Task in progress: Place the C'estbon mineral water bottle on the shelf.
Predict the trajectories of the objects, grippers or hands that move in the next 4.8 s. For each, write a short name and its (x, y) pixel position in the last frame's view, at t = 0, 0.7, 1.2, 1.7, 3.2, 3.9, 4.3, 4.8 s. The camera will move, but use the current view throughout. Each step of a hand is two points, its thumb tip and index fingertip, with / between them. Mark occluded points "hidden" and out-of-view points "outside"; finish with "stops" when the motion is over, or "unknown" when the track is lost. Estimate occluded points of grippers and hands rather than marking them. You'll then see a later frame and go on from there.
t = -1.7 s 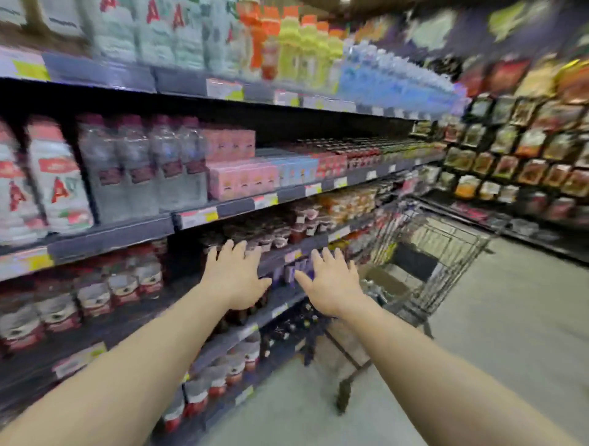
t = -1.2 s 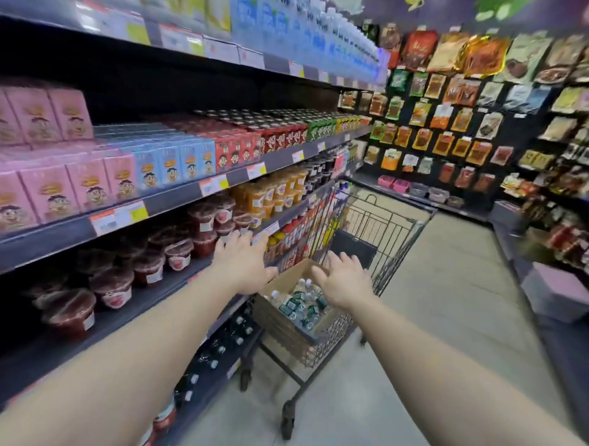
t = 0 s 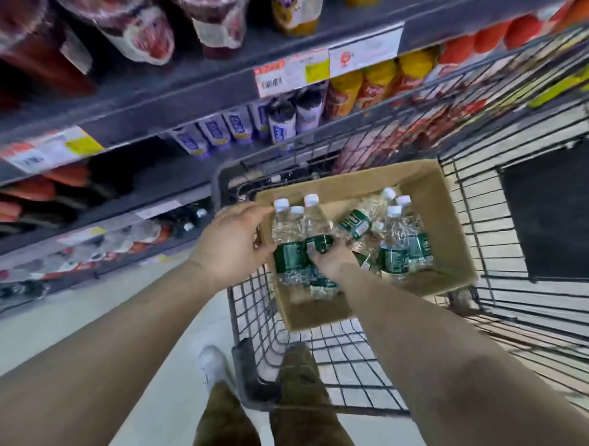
small green-label water bottle: (318, 230) (265, 231) (238, 260) outside hidden hidden hidden hidden
small green-label water bottle: (288, 244) (288, 244) (294, 242) (111, 286) hidden hidden hidden hidden
left hand: (275, 245)/(270, 206) (298, 251)/(283, 227) (272, 279)/(257, 246) outside unknown
right hand: (308, 242)/(340, 234) (300, 252)/(304, 239) (282, 263)/(306, 248) (61, 427)/(98, 312) unknown

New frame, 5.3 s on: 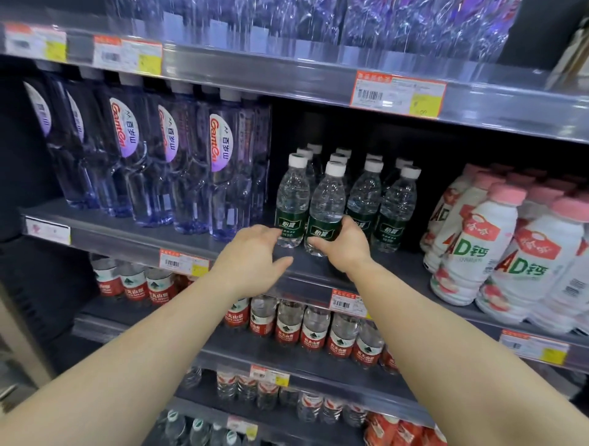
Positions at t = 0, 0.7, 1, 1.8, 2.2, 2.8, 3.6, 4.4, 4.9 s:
left hand: (291, 254)/(278, 223) (351, 281)/(332, 253) outside outside outside outside outside outside outside
right hand: (309, 238)/(331, 221) (368, 267)/(383, 244) outside unknown

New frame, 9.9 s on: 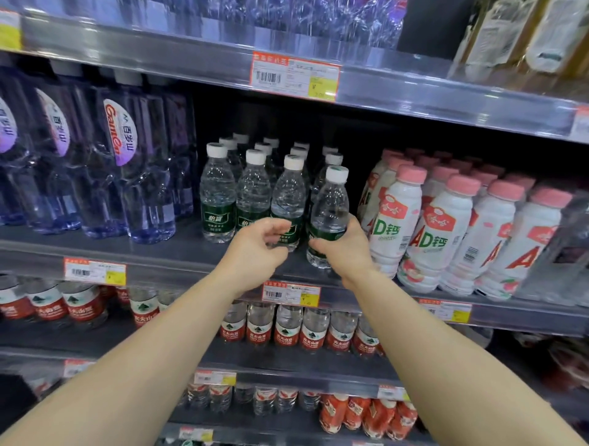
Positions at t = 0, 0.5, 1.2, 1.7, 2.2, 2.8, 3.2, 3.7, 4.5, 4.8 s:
left hand: (282, 248)/(290, 221) (272, 251)/(279, 234) (284, 252)/(284, 229) outside/(547, 359) outside outside outside outside outside outside
right hand: (312, 241)/(330, 216) (304, 247)/(334, 225) (315, 242)/(338, 226) outside outside outside outside outside outside outside

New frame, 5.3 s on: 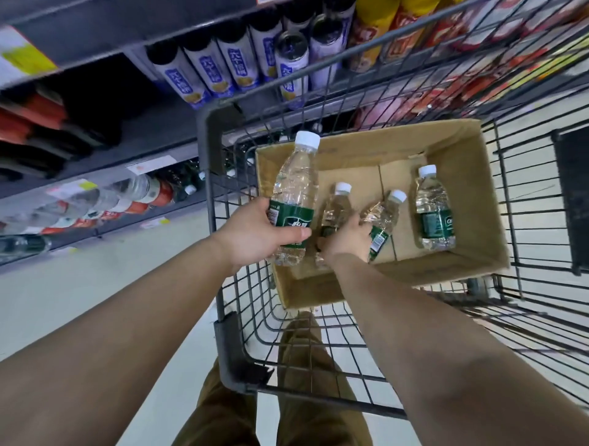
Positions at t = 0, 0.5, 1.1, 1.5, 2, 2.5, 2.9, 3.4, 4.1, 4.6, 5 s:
right hand: (323, 240)/(355, 217) (327, 236)/(339, 218) unknown

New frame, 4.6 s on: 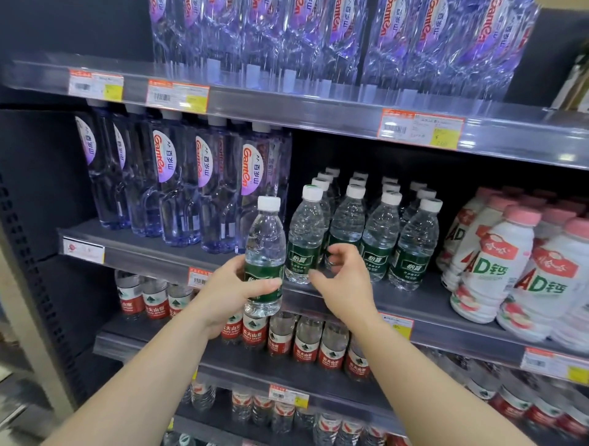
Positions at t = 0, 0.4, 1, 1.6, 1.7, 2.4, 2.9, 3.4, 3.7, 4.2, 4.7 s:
small green-label water bottle: (264, 257) (334, 242) (341, 243) (347, 241) (347, 241) hidden hidden hidden hidden hidden hidden
left hand: (285, 280)/(271, 257) (329, 265)/(319, 248) (310, 280)/(302, 262) (384, 315)/(366, 292) (454, 357)/(422, 321) unknown
right hand: (306, 269)/(327, 246) (311, 274)/(332, 248) (322, 274)/(354, 245) (413, 313)/(429, 283) (491, 359)/(500, 324) unknown

